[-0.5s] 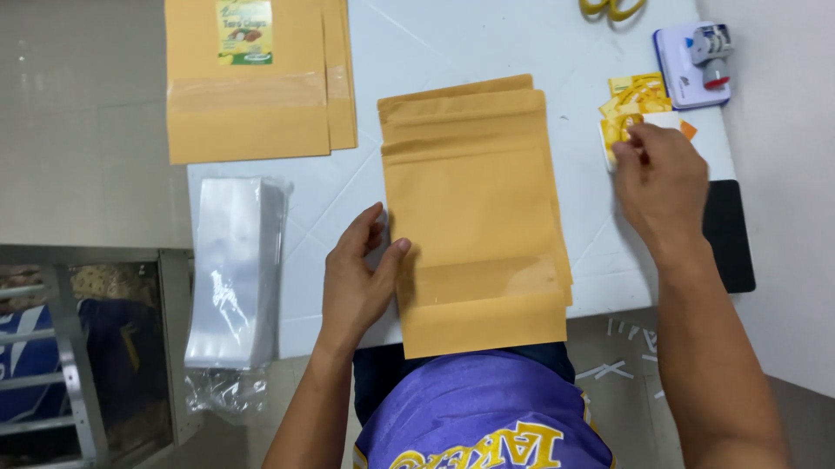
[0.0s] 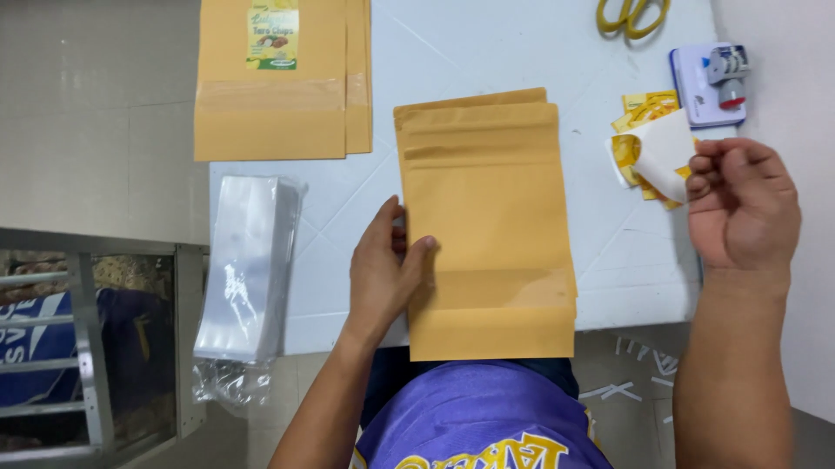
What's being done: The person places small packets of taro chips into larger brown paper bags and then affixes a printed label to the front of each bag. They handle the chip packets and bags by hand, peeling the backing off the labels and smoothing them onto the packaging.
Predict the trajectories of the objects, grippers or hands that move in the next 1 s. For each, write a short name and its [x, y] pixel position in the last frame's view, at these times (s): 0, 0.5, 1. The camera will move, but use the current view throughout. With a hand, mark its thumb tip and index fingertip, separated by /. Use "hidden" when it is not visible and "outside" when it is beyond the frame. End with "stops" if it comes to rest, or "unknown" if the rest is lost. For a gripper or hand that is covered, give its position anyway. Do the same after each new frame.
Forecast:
yellow printed label with white backing: [656, 154] [666, 149] [669, 135]
left hand: [429, 241]/[404, 200] [420, 236]/[399, 204] [434, 214]/[417, 183]
right hand: [728, 152]/[727, 149] [657, 192]/[696, 137] [707, 157]/[707, 124]

